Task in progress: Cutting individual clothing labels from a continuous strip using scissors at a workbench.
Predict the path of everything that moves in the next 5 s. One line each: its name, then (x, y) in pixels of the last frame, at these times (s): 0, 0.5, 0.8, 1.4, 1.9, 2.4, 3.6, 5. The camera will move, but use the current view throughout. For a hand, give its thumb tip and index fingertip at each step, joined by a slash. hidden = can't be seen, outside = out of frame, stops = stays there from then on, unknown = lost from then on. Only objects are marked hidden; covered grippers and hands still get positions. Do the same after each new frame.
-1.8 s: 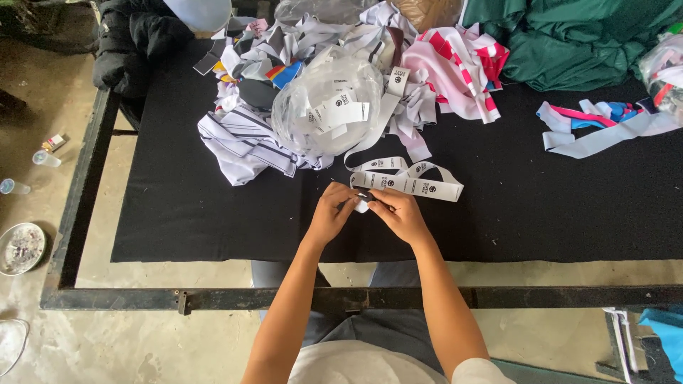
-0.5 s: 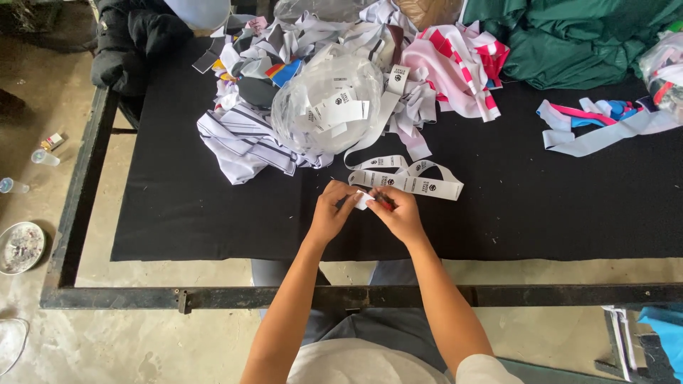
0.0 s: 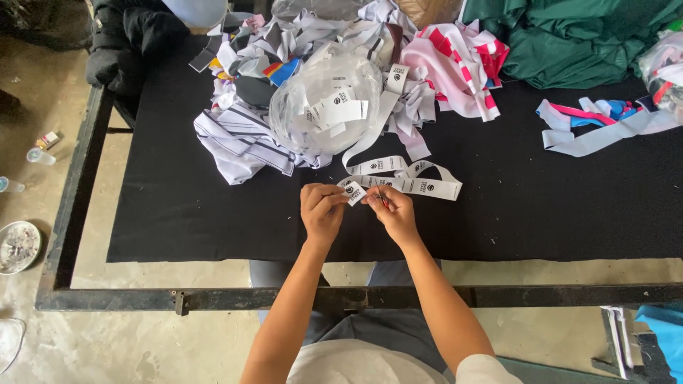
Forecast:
white printed label strip: (408, 183) (408, 183) (410, 181) (373, 187) (353, 188) (362, 186) (370, 190) (372, 188)
red-handled thread snips: (382, 197) (387, 191) (398, 182) (377, 199) (431, 183) (470, 191) (385, 183) (356, 198)
left hand: (341, 189)/(348, 199) (348, 192)/(357, 200) (374, 207)/(362, 177) (322, 180)/(321, 174) (288, 173)/(298, 171) (257, 183)/(274, 168) (362, 208)/(368, 200) (339, 180)/(344, 200)
right hand: (368, 199)/(367, 195) (367, 199)/(370, 193) (380, 193)/(380, 186) (367, 210)/(366, 205) (417, 195)/(417, 190) (468, 190)/(469, 184) (377, 189)/(373, 181) (364, 200)/(354, 197)

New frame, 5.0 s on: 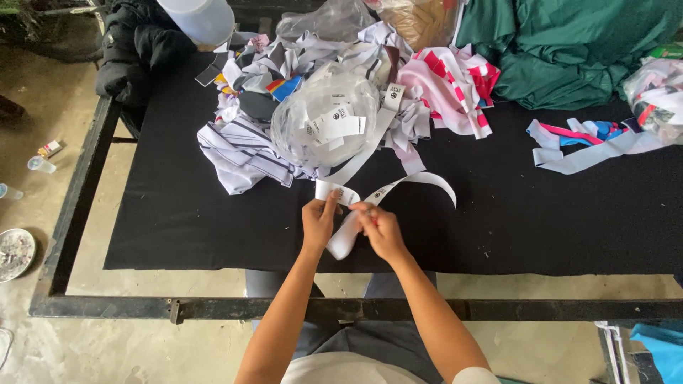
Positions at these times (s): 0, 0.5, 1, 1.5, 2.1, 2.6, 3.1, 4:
white printed label strip: (368, 199) (356, 197) (359, 187) (355, 189) (358, 184) (365, 185) (356, 196) (354, 206)
red-handled thread snips: (353, 209) (364, 216) (356, 214) (370, 203) (400, 201) (474, 203) (424, 204) (406, 203)
left hand: (336, 192)/(341, 212) (325, 190)/(330, 204) (324, 187)/(328, 195) (335, 189)/(332, 196) (320, 187)/(316, 190) (268, 187)/(273, 191) (308, 186)/(313, 202) (349, 210)/(344, 212)
right hand: (360, 212)/(351, 208) (357, 214)/(348, 198) (350, 216)/(346, 189) (361, 209)/(365, 178) (382, 196)/(385, 192) (454, 191)/(481, 178) (408, 202)/(405, 194) (391, 200)/(395, 192)

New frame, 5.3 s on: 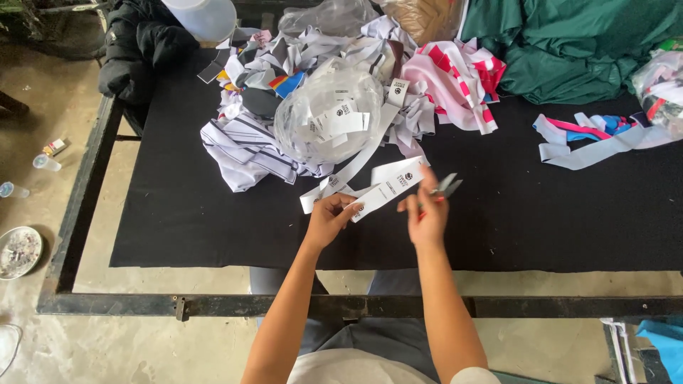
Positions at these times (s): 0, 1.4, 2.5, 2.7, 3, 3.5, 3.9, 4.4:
white printed label strip: (374, 190) (416, 206) (390, 191) (394, 190) (386, 182) (396, 179) (395, 183) (373, 176)
red-handled thread snips: (441, 190) (394, 202) (425, 188) (429, 189) (414, 190) (382, 206) (369, 211) (371, 203)
left hand: (361, 205)/(358, 205) (343, 189)/(344, 190) (371, 224)/(367, 188) (371, 227)/(371, 189) (352, 207)/(351, 181) (355, 200)/(352, 179) (353, 204)/(350, 187) (321, 188)/(317, 174)
right hand: (418, 189)/(424, 166) (373, 207)/(375, 180) (405, 193)/(398, 169) (410, 190)/(406, 167) (394, 192)/(397, 171) (359, 214)/(366, 215) (355, 224)/(361, 227) (361, 213)/(362, 220)

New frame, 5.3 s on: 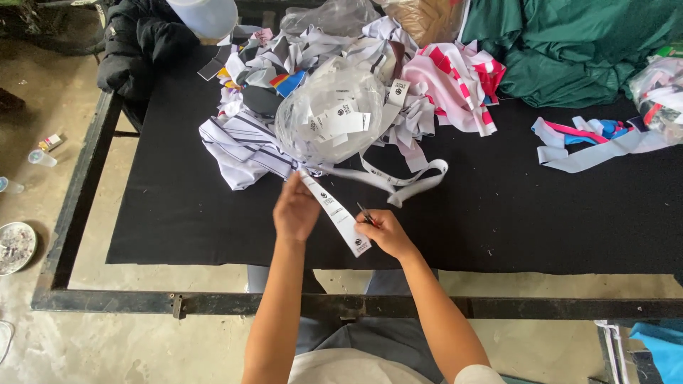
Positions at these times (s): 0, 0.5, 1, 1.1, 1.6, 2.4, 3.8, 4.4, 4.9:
white printed label strip: (357, 178) (355, 193) (358, 192) (352, 194) (368, 190) (337, 188) (336, 184) (345, 195) (342, 198)
red-handled thread snips: (366, 215) (398, 195) (388, 197) (369, 206) (400, 191) (422, 187) (367, 222) (415, 199) (403, 200)
left hand: (288, 185)/(300, 170) (328, 194)/(319, 170) (356, 209)/(362, 184) (356, 198)/(362, 186) (378, 225)/(364, 177) (247, 191)/(263, 168) (333, 196)/(320, 176) (361, 211)/(355, 182) (364, 229)/(374, 208)
right hand: (355, 225)/(359, 231) (377, 203)/(378, 203) (371, 207)/(374, 211) (359, 217)/(362, 220) (375, 195)/(375, 197) (404, 200)/(404, 200) (358, 217)/(342, 201) (411, 188)/(391, 174) (397, 190)/(379, 180)

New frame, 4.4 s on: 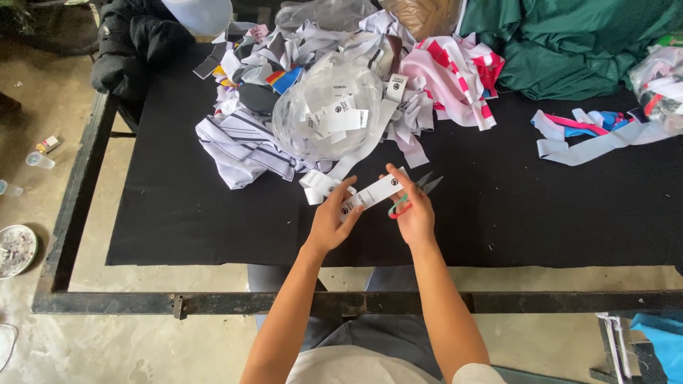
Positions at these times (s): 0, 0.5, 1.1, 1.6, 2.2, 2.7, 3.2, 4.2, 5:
red-handled thread snips: (414, 195) (402, 196) (386, 191) (379, 200) (381, 205) (376, 207) stops
left hand: (359, 208)/(353, 179) (363, 226)/(373, 205) (343, 197)/(341, 174) (353, 208)/(349, 180) (362, 212)/(363, 192) (367, 218)/(371, 198) stops
right hand: (409, 184)/(389, 170) (396, 186)/(378, 177) (380, 193)/(378, 189) (390, 189)/(384, 207) (393, 192)/(392, 217) (386, 195)/(388, 218) stops

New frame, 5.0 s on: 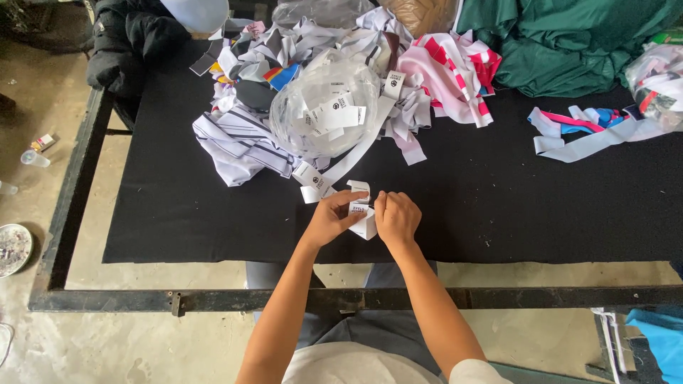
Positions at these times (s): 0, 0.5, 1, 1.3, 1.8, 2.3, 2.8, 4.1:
white printed label strip: (333, 191) (333, 191) (332, 191) (332, 191) (328, 187) (329, 190) (328, 190) (321, 183)
red-handled thread snips: (372, 204) (372, 204) (372, 204) (371, 204) (374, 200) (373, 204) (373, 204) (393, 191)
left hand: (363, 216)/(369, 194) (364, 216)/(369, 194) (365, 216)/(370, 195) (365, 217)/(370, 194) (359, 213)/(359, 186) (364, 219)/(363, 184) (364, 219)/(363, 183) (350, 199)/(343, 176)
right hand: (385, 192)/(384, 216) (385, 192)/(384, 216) (385, 191)/(384, 216) (384, 192)/(384, 216) (392, 188)/(387, 210) (383, 191)/(384, 214) (385, 190)/(385, 214) (377, 196)/(379, 191)

